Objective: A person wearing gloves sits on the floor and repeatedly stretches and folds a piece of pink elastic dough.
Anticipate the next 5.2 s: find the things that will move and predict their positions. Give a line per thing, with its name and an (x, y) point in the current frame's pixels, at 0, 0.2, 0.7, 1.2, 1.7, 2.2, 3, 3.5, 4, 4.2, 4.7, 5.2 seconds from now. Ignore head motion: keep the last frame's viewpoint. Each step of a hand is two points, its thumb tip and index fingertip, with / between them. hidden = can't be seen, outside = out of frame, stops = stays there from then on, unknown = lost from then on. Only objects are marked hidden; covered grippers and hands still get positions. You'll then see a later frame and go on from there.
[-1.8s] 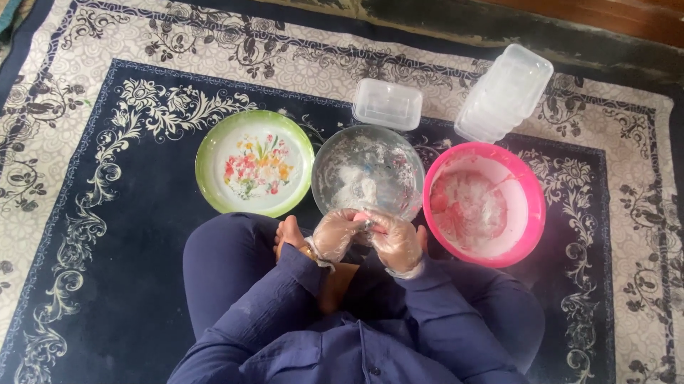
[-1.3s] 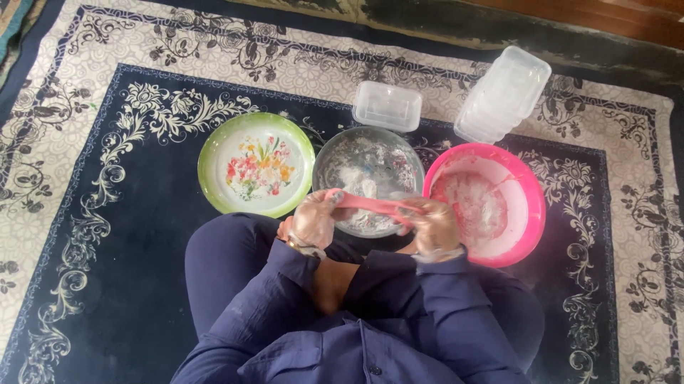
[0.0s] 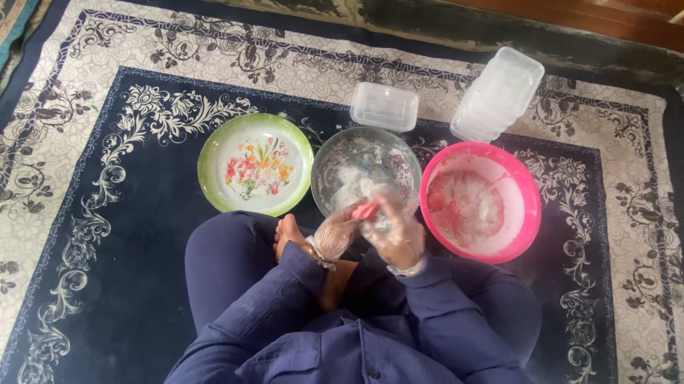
pink elastic dough: (366, 210) (361, 219) (369, 216) (366, 212) (375, 202) (368, 199) (357, 214) (374, 207) (378, 193) (369, 206) (365, 215) (363, 218)
left hand: (367, 222)/(369, 201) (357, 221)/(360, 192) (374, 220)/(366, 201) (358, 208)/(357, 207) (340, 191)/(342, 195) (368, 216)/(367, 201) (368, 216)/(369, 215) (345, 197)/(352, 200) (348, 195)/(351, 189) (365, 211)/(371, 202) (367, 213)/(368, 213) (366, 215)/(365, 216)
right hand: (361, 222)/(372, 193) (354, 228)/(358, 206) (360, 217)/(366, 209) (378, 215)/(379, 208) (412, 204)/(417, 193) (376, 213)/(381, 197) (365, 228)/(356, 211) (403, 213)/(402, 199) (410, 203)/(416, 188) (393, 226)/(384, 189) (364, 231)/(373, 194) (377, 234)/(363, 212)

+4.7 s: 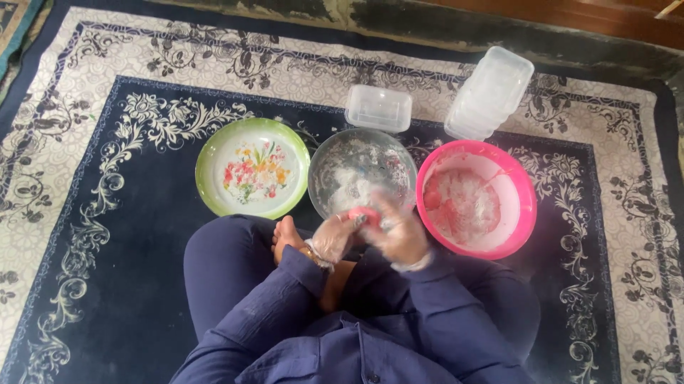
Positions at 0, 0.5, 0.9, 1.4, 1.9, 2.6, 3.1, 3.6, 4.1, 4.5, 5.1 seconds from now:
pink elastic dough: (362, 214) (360, 217) (373, 201) (374, 192) (343, 206) (364, 214) (377, 201) (362, 210) (359, 223) (361, 213) (375, 196)
left hand: (365, 212)/(365, 212) (363, 214)/(362, 215) (343, 192)/(345, 198) (339, 192)/(344, 193) (353, 203)/(351, 200) (358, 210)/(357, 213) (334, 191)/(337, 197) (376, 218)/(368, 204) (363, 222)/(364, 221) (353, 203)/(362, 210) (333, 193)/(340, 196)
right hand: (362, 230)/(370, 193) (374, 232)/(360, 210) (399, 212)/(398, 199) (415, 198)/(413, 187) (374, 221)/(368, 200) (373, 222)/(365, 210) (417, 204)/(420, 190) (362, 229)/(363, 199) (353, 236)/(351, 207) (375, 225)/(367, 212) (419, 198)/(419, 194)

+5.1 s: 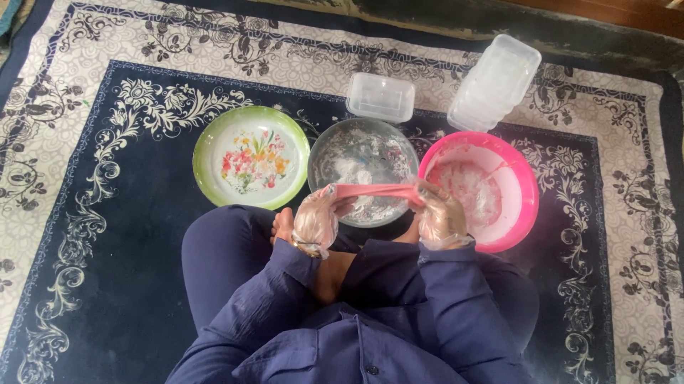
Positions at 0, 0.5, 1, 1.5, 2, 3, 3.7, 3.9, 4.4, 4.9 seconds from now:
pink elastic dough: (376, 190) (359, 197) (359, 220) (367, 204) (364, 187) (357, 215) (377, 198) (374, 193) (354, 202) (357, 218)
left hand: (334, 186)/(341, 190) (364, 217)/(363, 194) (367, 223)/(365, 221) (332, 192)/(341, 195) (350, 194)/(347, 176) (364, 221)/(363, 218) (342, 196)/(347, 197) (349, 199)/(353, 193) (360, 207)/(358, 192) (365, 220)/(366, 225)
right hand: (421, 192)/(421, 188) (423, 214)/(367, 193) (356, 231)/(353, 208) (396, 215)/(393, 203) (410, 197)/(396, 178) (368, 214)/(353, 206) (414, 208)/(412, 193) (403, 199)/(410, 186) (384, 213)/(373, 195) (363, 227)/(358, 210)

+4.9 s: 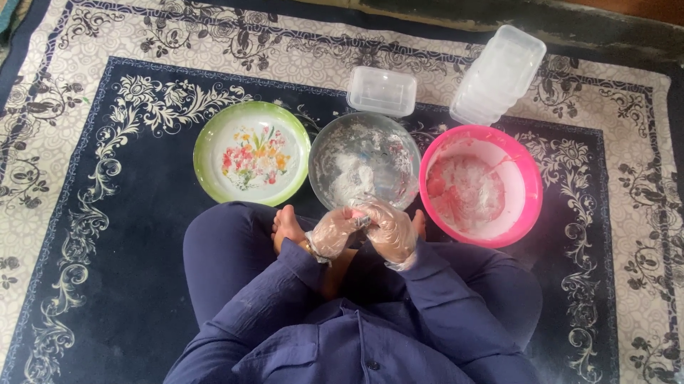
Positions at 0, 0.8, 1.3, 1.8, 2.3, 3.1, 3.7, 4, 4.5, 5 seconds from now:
pink elastic dough: (358, 215) (374, 189) (367, 200) (362, 214) (364, 206) (378, 188) (360, 211) (348, 215) (372, 190) (365, 201)
left hand: (366, 218)/(367, 222) (333, 185)/(334, 185) (379, 220)/(376, 203) (362, 214)/(364, 211) (350, 200)/(351, 202) (357, 201)/(362, 182) (370, 214)/(367, 206) (350, 212)/(351, 211) (325, 182)/(329, 186) (373, 219)/(366, 193)
right hand: (364, 224)/(359, 208) (423, 195)/(422, 181) (423, 214)/(383, 196) (354, 216)/(359, 198) (386, 216)/(381, 200) (402, 186)/(389, 175) (348, 227)/(352, 199) (364, 230)/(351, 208) (414, 197)/(415, 184) (416, 217)/(367, 192)

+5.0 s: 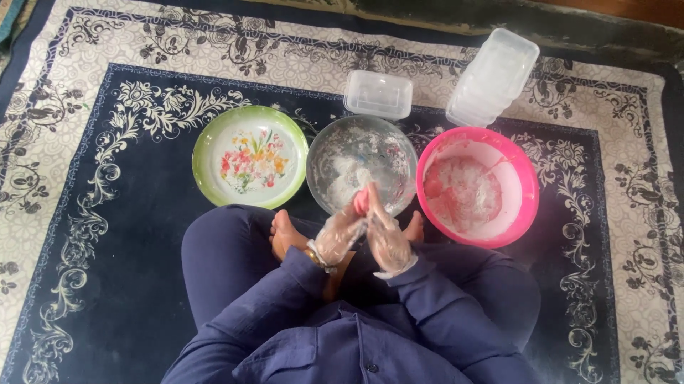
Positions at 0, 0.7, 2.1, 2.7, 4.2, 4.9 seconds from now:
pink elastic dough: (362, 199) (359, 223) (346, 202) (355, 213) (355, 202) (368, 202)
left hand: (370, 218)/(364, 192) (358, 220)/(358, 218) (369, 205)/(359, 199) (359, 217)/(357, 212) (352, 195)/(356, 196) (346, 197)/(350, 200)
right hand: (413, 215)/(364, 190) (353, 224)/(344, 211) (374, 230)/(362, 194) (362, 217)/(352, 207) (390, 213)/(397, 183) (389, 210)/(382, 199)

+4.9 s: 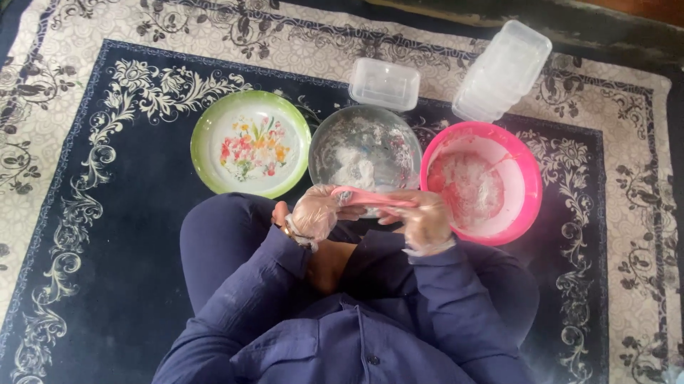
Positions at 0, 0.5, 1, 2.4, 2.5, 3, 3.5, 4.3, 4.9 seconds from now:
pink elastic dough: (372, 199) (387, 179) (348, 190) (371, 190) (363, 195) (363, 210) (362, 225) (379, 187) (352, 195)
left hand: (351, 193)/(354, 197) (351, 188)/(357, 185) (359, 193)/(355, 196) (361, 205)/(360, 185) (368, 210)/(364, 185) (366, 213)/(374, 222) (352, 216)/(364, 223) (320, 185)/(340, 186) (362, 194)/(361, 193)
right hand: (393, 208)/(386, 197) (426, 189)/(427, 180) (387, 196)/(367, 183) (369, 212)/(380, 179) (378, 213)/(368, 183) (382, 215)/(371, 188) (355, 237)/(351, 209) (427, 192)/(430, 177) (430, 195)/(383, 185)

